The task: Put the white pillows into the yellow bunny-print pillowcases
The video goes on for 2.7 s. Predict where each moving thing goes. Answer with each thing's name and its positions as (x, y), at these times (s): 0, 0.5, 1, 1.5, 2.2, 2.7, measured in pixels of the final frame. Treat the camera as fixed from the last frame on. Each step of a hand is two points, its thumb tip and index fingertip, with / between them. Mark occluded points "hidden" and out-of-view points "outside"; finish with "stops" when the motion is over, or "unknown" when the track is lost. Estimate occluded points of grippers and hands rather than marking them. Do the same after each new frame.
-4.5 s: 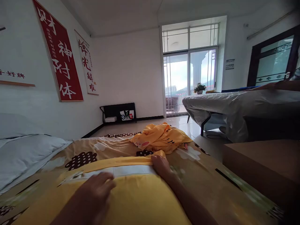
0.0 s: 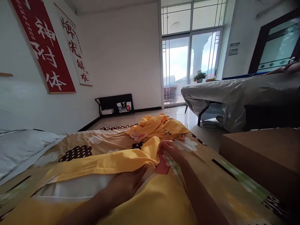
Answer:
yellow bunny-print pillowcase: (117, 194) (112, 201) outside outside (83, 218) (64, 218)
white pillow: (87, 186) (74, 193) outside outside (88, 224) outside
left hand: (143, 182)/(147, 166) (130, 180)/(139, 169) outside (118, 103)/(125, 110) (112, 96)/(115, 102) (107, 100)/(105, 111)
right hand: (158, 145)/(158, 153) (156, 141)/(156, 147) unknown

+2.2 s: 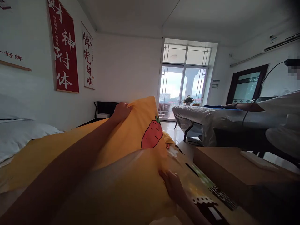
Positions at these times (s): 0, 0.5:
yellow bunny-print pillowcase: (108, 172) (99, 169)
white pillow: (110, 175) (103, 186)
left hand: (132, 108)/(131, 111) (127, 109)/(125, 115)

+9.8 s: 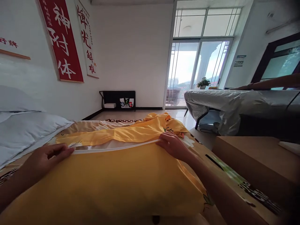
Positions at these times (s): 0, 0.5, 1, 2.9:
yellow bunny-print pillowcase: (115, 175) (116, 176) (121, 178) (133, 178)
white pillow: (112, 148) (116, 147) (117, 146) (131, 143)
right hand: (155, 141)/(160, 144) (175, 174)/(174, 168) (182, 176)/(184, 185) unknown

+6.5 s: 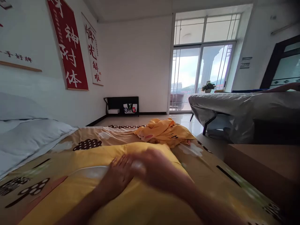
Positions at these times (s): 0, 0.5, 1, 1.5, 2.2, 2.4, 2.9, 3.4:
yellow bunny-print pillowcase: (115, 187) (121, 188) (117, 185) (119, 175) (120, 188) (119, 193) stops
white pillow: (96, 174) (124, 168) (106, 178) (101, 183) hidden hidden hidden (98, 176)
left hand: (133, 173)/(135, 159) (118, 162)/(118, 157) (145, 150)/(143, 151) (145, 150)/(140, 149) (137, 148)/(130, 154) (130, 149)/(124, 153) (127, 167)/(128, 151) (132, 163)/(134, 155)
right hand: (130, 165)/(136, 150) (148, 167)/(147, 155) (152, 167)/(150, 163) (160, 145)/(161, 146) (181, 121)/(181, 124) (189, 114)/(192, 123) (191, 136)/(191, 137) (143, 170)/(143, 156)

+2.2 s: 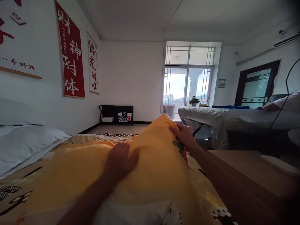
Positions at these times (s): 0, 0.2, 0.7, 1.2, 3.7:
yellow bunny-print pillowcase: (122, 181) (123, 182) (120, 193) (119, 193) (119, 182)
white pillow: hidden hidden hidden (98, 178) (119, 177)
left hand: (136, 150)/(130, 155) (132, 149)/(126, 152) (126, 167)/(126, 155) (129, 166)/(130, 159) (162, 161)/(162, 157)
right hand: (167, 130)/(168, 132) (172, 125)/(175, 131) (176, 142)/(176, 143) (138, 171)/(138, 161) (169, 155)/(163, 151)

